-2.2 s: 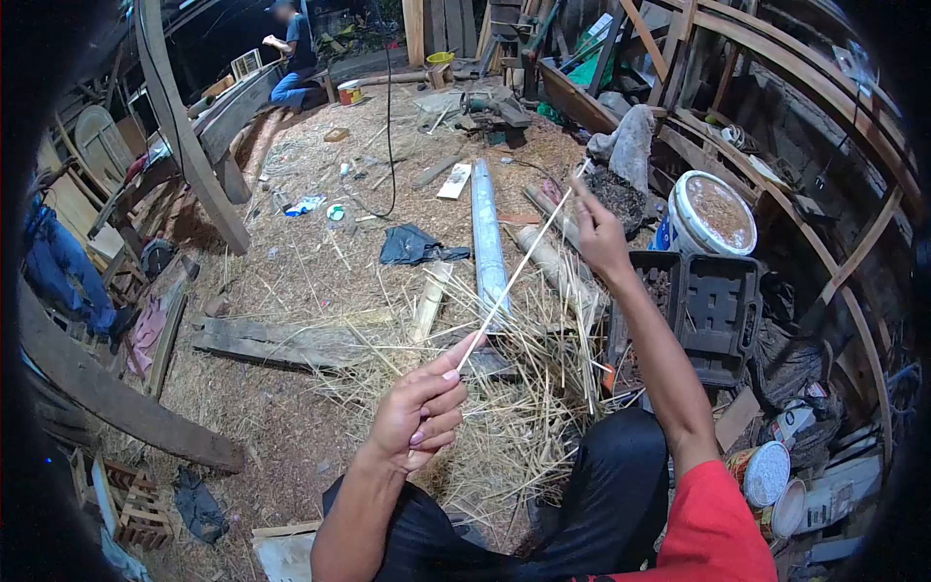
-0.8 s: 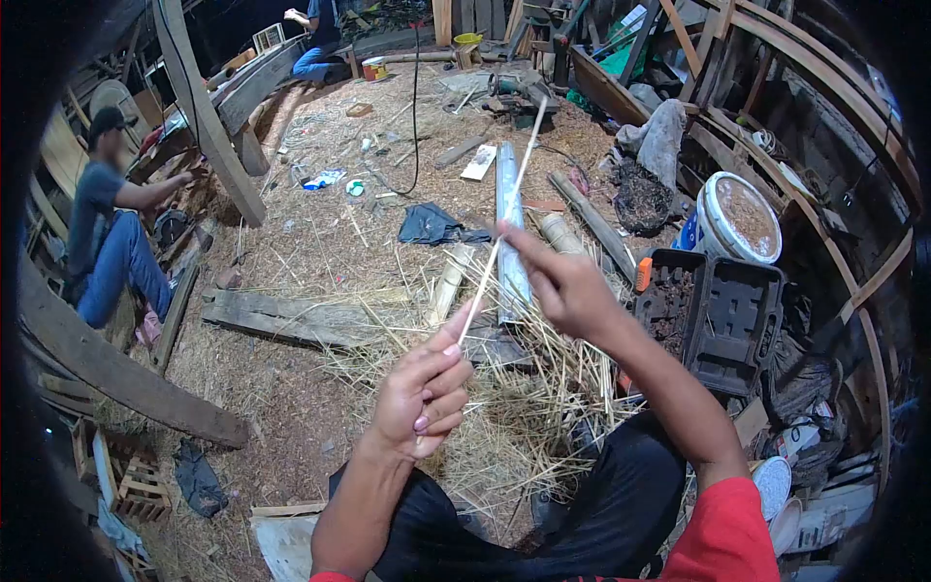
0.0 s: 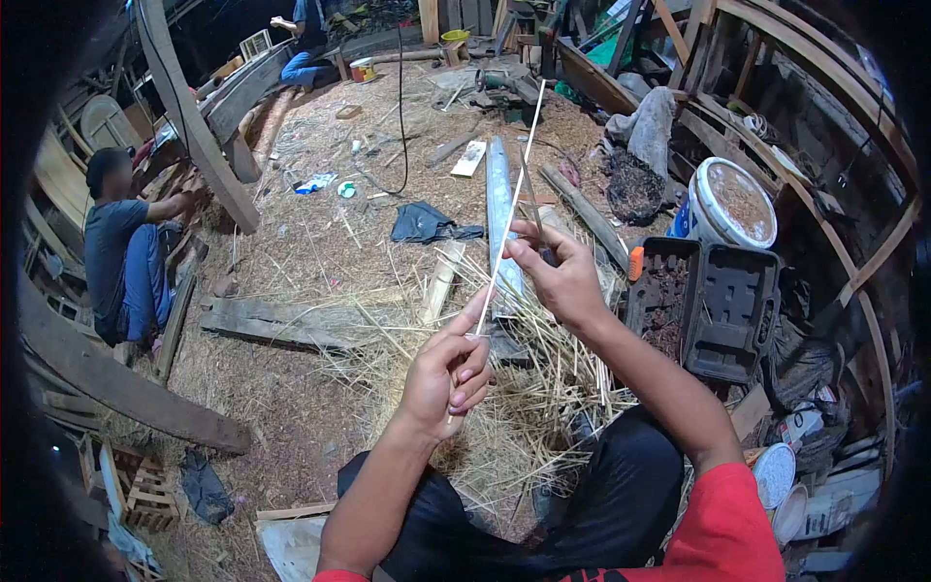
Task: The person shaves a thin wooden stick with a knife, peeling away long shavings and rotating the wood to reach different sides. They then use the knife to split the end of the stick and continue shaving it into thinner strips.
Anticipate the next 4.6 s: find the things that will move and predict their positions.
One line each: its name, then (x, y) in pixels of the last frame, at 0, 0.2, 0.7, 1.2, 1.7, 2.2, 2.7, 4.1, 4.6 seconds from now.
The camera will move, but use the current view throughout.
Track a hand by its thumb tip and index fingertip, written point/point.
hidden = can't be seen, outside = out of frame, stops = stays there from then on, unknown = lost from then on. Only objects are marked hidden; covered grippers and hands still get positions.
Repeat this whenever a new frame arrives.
thin wooden stick: (506, 240) (505, 252) (343, 280) (389, 239) (388, 155) (408, 159) (456, 200) (458, 212) (544, 250)
knife: (538, 227) (533, 240) (490, 287) (506, 173) (530, 55) (412, 56) (653, 31) (494, 86) (651, 77)
left hand: (475, 340)/(491, 295) (479, 334)/(490, 305) (391, 280)/(394, 274) (379, 203)/(389, 217) (391, 120)/(401, 95) (407, 110)/(446, 49) (494, 144)/(539, 87) (481, 126)/(510, 76) (585, 170)/(599, 110)
right hand: (513, 242)/(513, 225) (506, 251)/(500, 250) (465, 306)/(466, 311) (497, 205)/(501, 222) (514, 83)/(503, 46) (497, 139)/(437, 31) (657, 73)/(654, 12) (553, 138)/(513, 60) (651, 92)/(645, 58)

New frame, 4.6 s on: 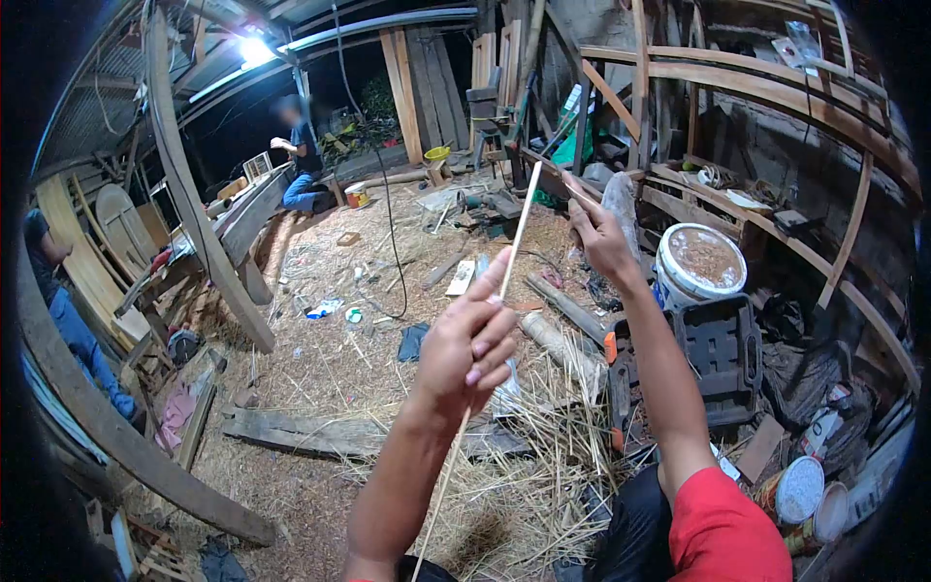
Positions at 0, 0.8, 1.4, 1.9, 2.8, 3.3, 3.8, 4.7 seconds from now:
thin wooden stick: (483, 356) (458, 359) (483, 344) (433, 342) (450, 356) (442, 283) (421, 290) (309, 205)
knife: (570, 195) (545, 192) (563, 192) (453, 279) (492, 233) (530, 192) (463, 254) (518, 183)
left hand: (497, 302)/(511, 253) (472, 290)/(485, 251) (488, 299)/(510, 258) (434, 283)/(453, 244) (463, 300)/(482, 263) (445, 274)/(458, 266) (422, 280)/(427, 274) (357, 261)/(355, 254)
right hand: (571, 210)/(564, 179) (550, 230)/(532, 187) (564, 205)/(551, 185) (473, 292)/(442, 248) (504, 246)/(482, 214) (528, 212)/(519, 207) (459, 246)/(457, 231) (466, 204)/(455, 199)

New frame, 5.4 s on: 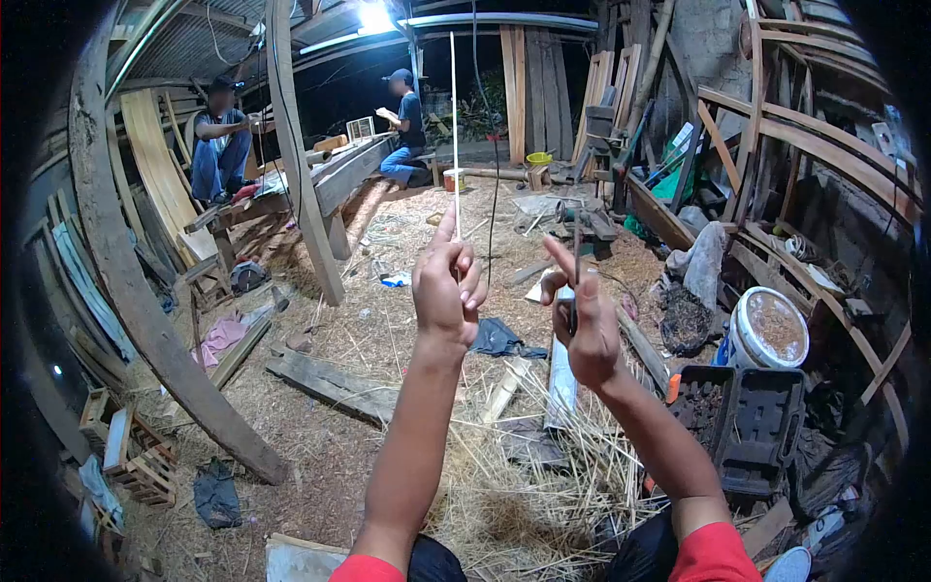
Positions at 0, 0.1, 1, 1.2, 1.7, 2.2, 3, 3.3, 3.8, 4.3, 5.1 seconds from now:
thin wooden stick: (457, 182) (480, 200) (539, 254) (540, 251) (547, 245) (588, 233) (563, 232) (600, 241) (590, 284) (598, 239) (600, 271)
knife: (576, 262) (541, 268) (577, 260) (506, 300) (610, 236) (565, 246) (671, 211) (600, 244) (686, 230) (579, 258) (641, 238)
left hand: (456, 239)/(457, 206) (467, 245)/(477, 211) (505, 321)/(524, 271) (504, 321)/(523, 279) (525, 293)/(534, 261) (560, 282)/(577, 244) (533, 273)/(554, 241) (560, 291)/(581, 259) (556, 302)/(578, 278) (554, 288)/(579, 263) (556, 308)/(581, 289)
right hand: (572, 280)/(553, 244) (550, 281)/(546, 234) (582, 284)/(571, 239) (534, 327)/(516, 285) (616, 252)/(604, 225) (585, 285)/(573, 235) (668, 229)/(669, 192) (606, 268)/(598, 227) (683, 234)/(684, 215) (586, 280)/(581, 238) (640, 243)/(642, 224)

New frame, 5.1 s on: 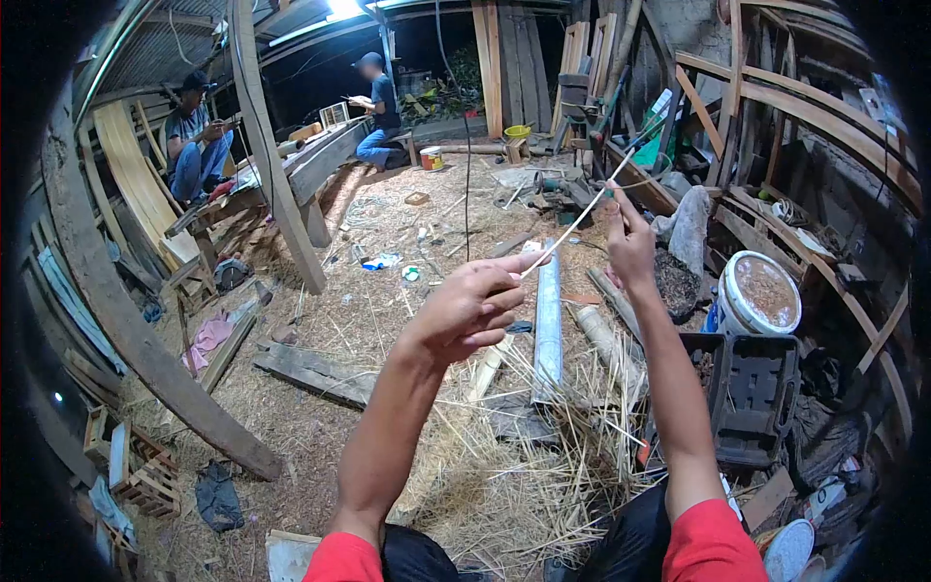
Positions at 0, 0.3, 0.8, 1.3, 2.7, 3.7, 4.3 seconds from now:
thin wooden stick: (564, 236) (570, 244) (564, 223) (535, 197) (549, 215) (495, 205) (522, 315)
knife: (614, 201) (642, 203) (590, 217) (501, 236) (553, 245) (563, 214) (540, 315)
left hand: (517, 278)/(545, 257) (510, 281)/(537, 263) (519, 272)/(538, 246) (478, 254)/(499, 238) (518, 257)/(541, 230) (486, 245)/(500, 230) (474, 389)/(500, 358)
right hand: (613, 206)/(614, 186) (643, 208)/(645, 191) (590, 229)/(588, 200) (526, 268)/(509, 227) (561, 267)/(542, 226) (562, 227)/(543, 220) (552, 343)/(536, 293)

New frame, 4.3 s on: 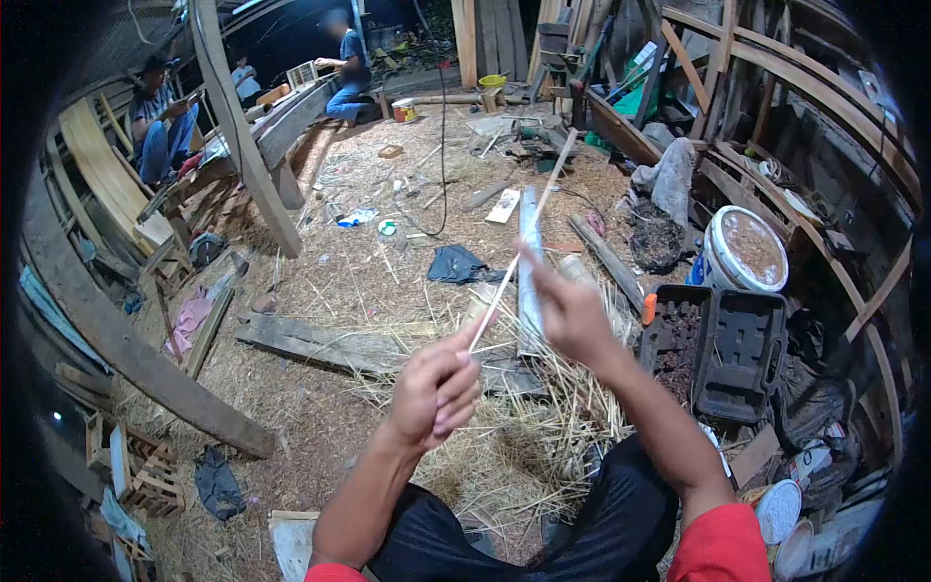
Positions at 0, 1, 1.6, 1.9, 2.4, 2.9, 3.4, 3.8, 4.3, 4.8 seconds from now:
thin wooden stick: (512, 269) (513, 273) (515, 283) (523, 305) (512, 269) (538, 316) (512, 281) (525, 292) (521, 286) (523, 281)
knife: (529, 268) (491, 326) (538, 269) (594, 243) (476, 326) (597, 239) (504, 310) (607, 247) (510, 311) (490, 337)
left hand: (464, 352)/(490, 316) (468, 347)/(488, 315) (470, 357)/(491, 322) (484, 360)/(506, 329) (457, 349)/(482, 323) (492, 373)/(515, 340) (473, 358)/(493, 322) (487, 363)/(507, 331) (474, 359)/(500, 324) (475, 351)/(495, 329)
right hand: (543, 297)/(524, 244) (515, 348)/(484, 304) (555, 295)/(533, 250) (598, 250)/(599, 214) (518, 353)/(481, 313) (603, 259)/(596, 225) (535, 335)/(503, 291) (606, 260)/(604, 223) (537, 332)/(510, 291) (526, 362)/(493, 316)

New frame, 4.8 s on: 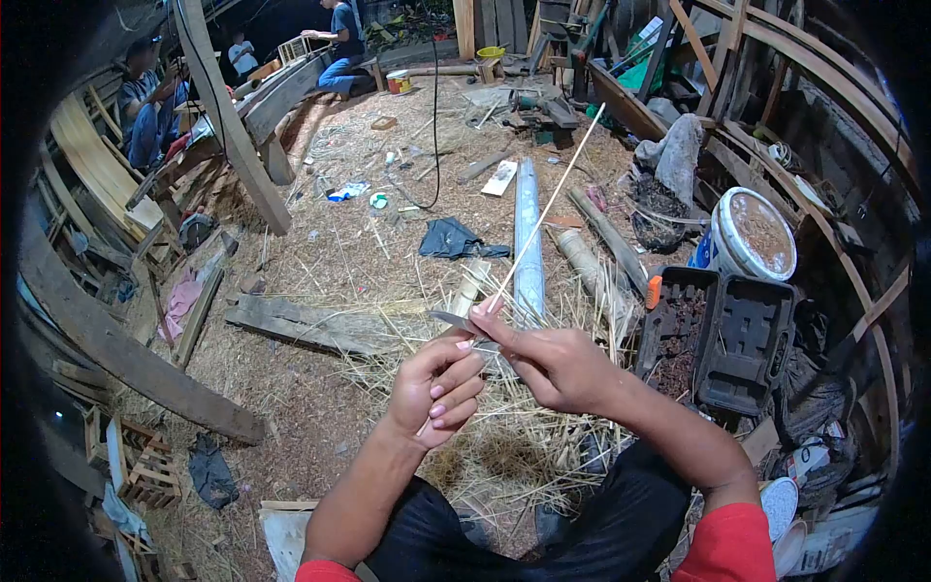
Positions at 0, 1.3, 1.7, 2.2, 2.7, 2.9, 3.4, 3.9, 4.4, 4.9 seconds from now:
thin wooden stick: (516, 263) (522, 316) (519, 277) (515, 303) (506, 283) (502, 295) (515, 276) (523, 281) (529, 315) (513, 277)
knife: (477, 329) (622, 234) (485, 322) (574, 251) (485, 316) (513, 296) (506, 304) (543, 280) (577, 252) (479, 334)
left hand: (460, 345)/(483, 320) (478, 371)/(504, 329) (464, 355)/(486, 318) (477, 361)/(497, 320) (454, 352)/(480, 315) (462, 354)/(487, 315) (476, 348)/(494, 312) (478, 355)/(501, 319) (490, 370)/(514, 336) (467, 347)/(491, 326)
right hand: (520, 357)/(481, 306) (625, 242)/(623, 207) (523, 355)/(488, 305) (577, 278)/(572, 231) (522, 346)/(489, 300) (540, 324)/(512, 275) (533, 337)/(508, 288) (554, 311)/(537, 260) (584, 274)/(573, 233) (517, 363)/(484, 317)

